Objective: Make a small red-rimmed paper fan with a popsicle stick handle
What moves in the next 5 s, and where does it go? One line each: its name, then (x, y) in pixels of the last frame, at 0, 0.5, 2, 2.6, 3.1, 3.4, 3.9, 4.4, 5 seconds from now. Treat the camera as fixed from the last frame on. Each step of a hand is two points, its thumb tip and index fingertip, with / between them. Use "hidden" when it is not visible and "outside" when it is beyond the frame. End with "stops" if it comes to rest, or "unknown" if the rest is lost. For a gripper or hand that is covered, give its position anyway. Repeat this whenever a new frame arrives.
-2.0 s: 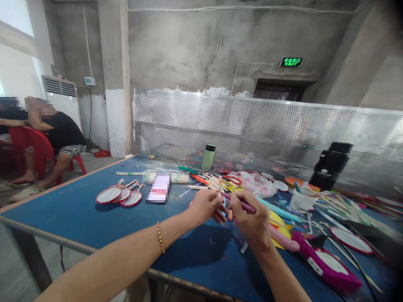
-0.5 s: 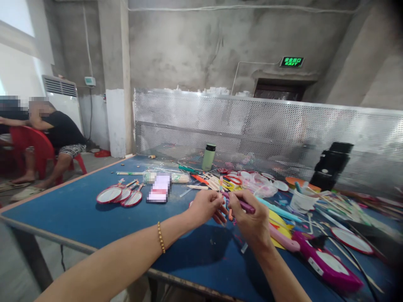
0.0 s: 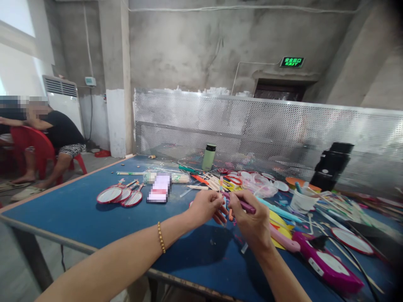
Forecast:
purple marker pen: (242, 203) (243, 203) (242, 203) (243, 204) (243, 204) (243, 204) (242, 206) (249, 220) (247, 240)
wooden popsicle stick: (221, 187) (221, 187) (220, 187) (221, 187) (221, 187) (221, 187) (222, 189) (209, 199) (213, 212)
left hand: (226, 201)/(224, 206) (224, 201)/(224, 206) (225, 201)/(224, 205) (225, 200)/(224, 205) (225, 200)/(223, 204) (225, 201)/(224, 205) (232, 200)/(227, 205) (218, 208)/(216, 215) (223, 220)/(220, 229)
right hand: (231, 196)/(230, 203) (231, 195)/(231, 202) (231, 196)/(230, 201) (232, 196)/(231, 202) (231, 196)/(230, 202) (232, 197)/(231, 203) (231, 200)/(230, 205) (238, 209)/(233, 207) (235, 230)/(229, 229)

